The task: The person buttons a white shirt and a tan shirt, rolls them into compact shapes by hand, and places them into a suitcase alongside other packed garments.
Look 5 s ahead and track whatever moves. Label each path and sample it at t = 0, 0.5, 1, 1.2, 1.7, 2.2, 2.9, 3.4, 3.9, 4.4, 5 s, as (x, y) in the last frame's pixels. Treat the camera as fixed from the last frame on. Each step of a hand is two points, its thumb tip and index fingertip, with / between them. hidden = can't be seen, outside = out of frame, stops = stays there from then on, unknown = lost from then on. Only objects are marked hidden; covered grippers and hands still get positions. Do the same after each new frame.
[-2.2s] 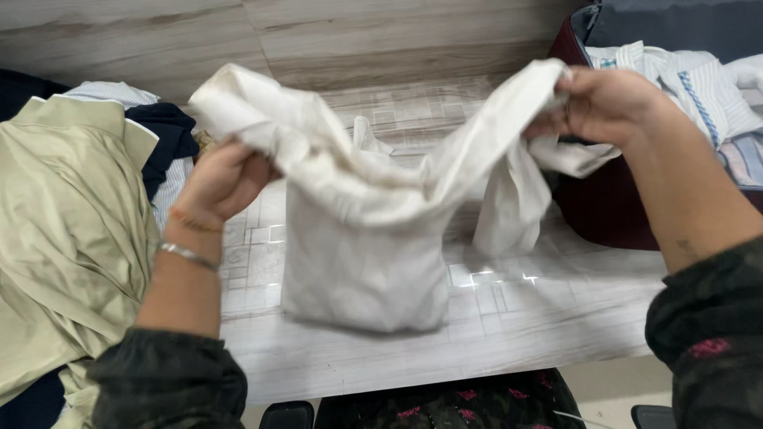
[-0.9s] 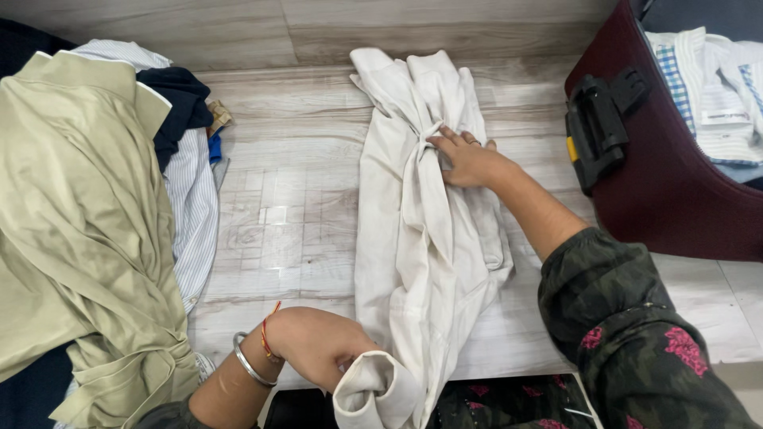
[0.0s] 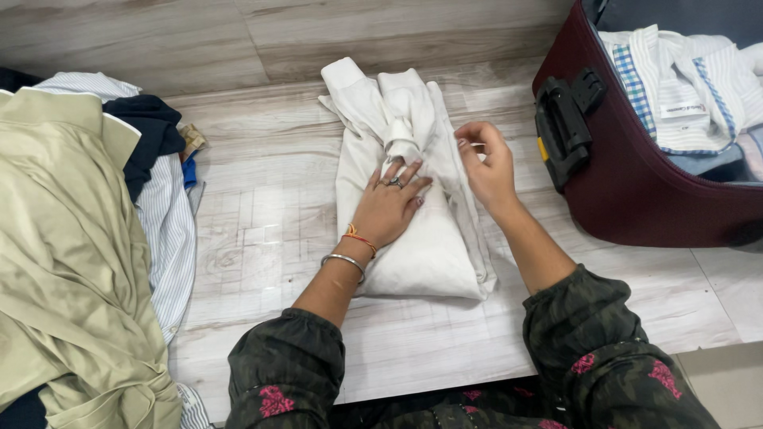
white long-sleeved shirt: (411, 197) (407, 196) (420, 210) (417, 204) (407, 194) (409, 189) (428, 216) (412, 199) (383, 164) (383, 153) (394, 153)
left hand: (417, 198)/(424, 175) (413, 207)/(420, 184) (387, 221)/(393, 221) (375, 205)/(382, 214) (418, 203)/(415, 200) (389, 191)/(396, 191) (348, 175)/(370, 186) (378, 177)/(361, 183) (364, 172)/(325, 172) (354, 171)/(335, 183) (346, 169)/(337, 183)
right hand: (454, 144)/(453, 136) (415, 281)/(406, 269) (432, 194)/(419, 188) (405, 181)/(400, 173) (402, 187)/(402, 179) (416, 239)/(387, 203) (441, 187)/(453, 176) (408, 214)/(427, 166) (408, 210)/(391, 158) (434, 166)/(456, 162) (480, 136)/(484, 145)

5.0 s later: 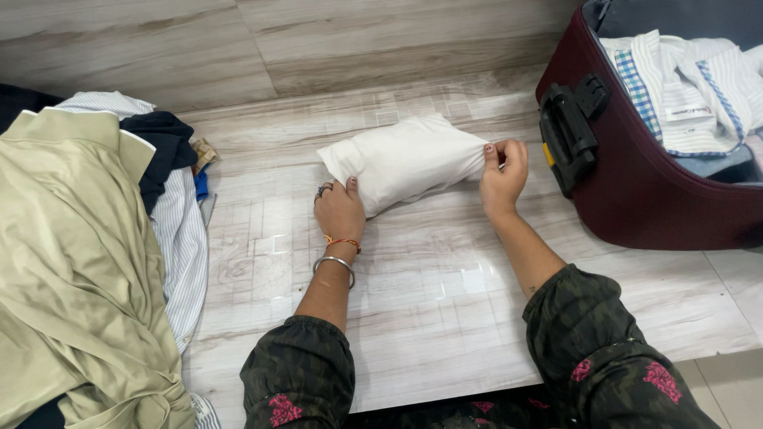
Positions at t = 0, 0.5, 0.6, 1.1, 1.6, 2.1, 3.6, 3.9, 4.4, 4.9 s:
white long-sleeved shirt: (399, 161) (389, 163) (393, 162) (395, 197) (395, 171) (560, 86) outside outside outside outside
left hand: (352, 177)/(343, 191) (341, 174)/(336, 175) (332, 168)/(326, 164) (347, 175)/(346, 194) (367, 180)/(359, 165) (416, 112)/(502, 100) (756, 161)/outside (762, 152)/outside (666, 133)/(692, 93) (460, 186)/(439, 155)
right hand: (485, 142)/(489, 151) (419, 207)/(414, 162) (425, 203)/(421, 160) (410, 181)/(432, 165) (416, 177)/(427, 138) (635, 85)/(695, 58) outside outside outside outside

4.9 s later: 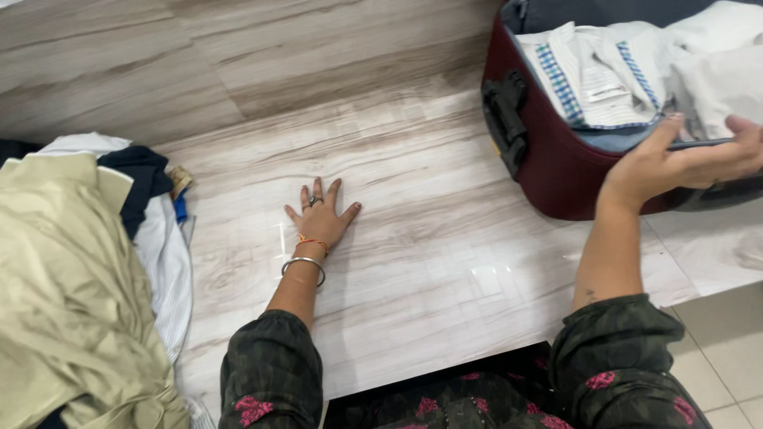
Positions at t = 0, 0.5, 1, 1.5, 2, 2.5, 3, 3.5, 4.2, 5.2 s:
tan polo shirt: (72, 298) (72, 298) outside (278, 261) (292, 262) (298, 268) (311, 273) (317, 284) (305, 284) (306, 284)
left hand: (359, 205)/(335, 181) (170, 214)/(137, 194) outside (344, 178)/(346, 175) (254, 237)/(225, 218) (245, 248)/(221, 225) (290, 218)/(280, 212) (323, 225)/(311, 217) (314, 214)/(307, 210) (311, 210)/(304, 204)
right hand: (697, 114)/(753, 108) (353, 216)/(354, 199) (292, 257)/(293, 244) (343, 189)/(343, 173) (368, 179)/(378, 146) (356, 369)/(351, 369) (317, 230)/(337, 227) (326, 216)/(337, 205) (319, 205)/(318, 197) (319, 197)/(325, 181)

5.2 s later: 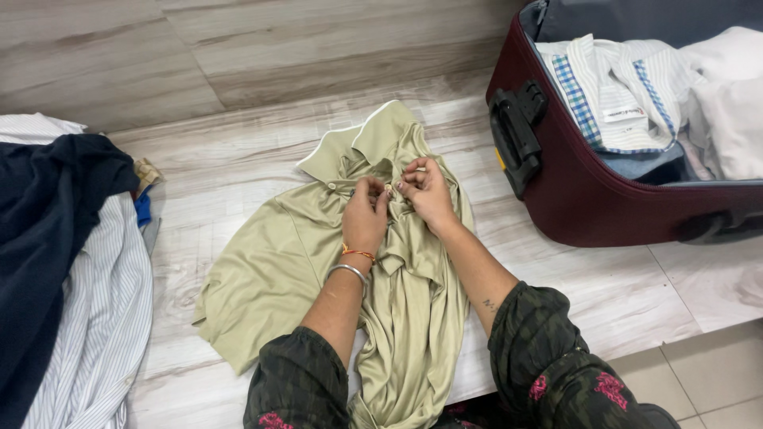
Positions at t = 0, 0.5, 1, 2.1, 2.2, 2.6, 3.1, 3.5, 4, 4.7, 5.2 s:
left hand: (387, 192)/(381, 185) (395, 195)/(391, 189) (391, 193)/(386, 187) (385, 199)/(388, 182) (384, 198)/(384, 186) (385, 203)/(381, 188) (383, 197)/(382, 188) (382, 195)/(383, 186) (367, 199)/(371, 197) (387, 201)/(379, 195) (382, 197)/(379, 193)
right hand: (396, 180)/(406, 164) (404, 180)/(414, 164) (401, 182)/(413, 166) (394, 198)/(402, 165) (395, 199)/(402, 165) (395, 199)/(391, 166) (395, 201)/(400, 171) (392, 192)/(393, 183) (398, 203)/(399, 198) (402, 172)/(404, 175) (392, 189)/(395, 185)

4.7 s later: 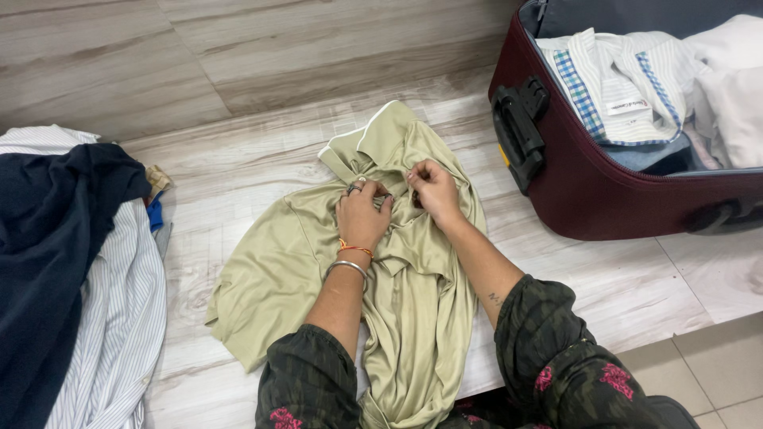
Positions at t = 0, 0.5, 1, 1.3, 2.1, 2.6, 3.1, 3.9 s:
left hand: (391, 199)/(382, 194) (385, 195)/(382, 192) (381, 187)/(380, 183) (383, 189)/(379, 185) (379, 185)/(367, 186) (382, 186)/(372, 186) (384, 187)/(377, 179) (394, 193)/(390, 185)
right hand: (405, 170)/(407, 173) (395, 188)/(398, 183) (392, 193)/(393, 185) (396, 189)/(395, 180) (395, 198)/(389, 181) (390, 198)/(393, 186) (395, 197)/(396, 186) (408, 186)/(405, 178)

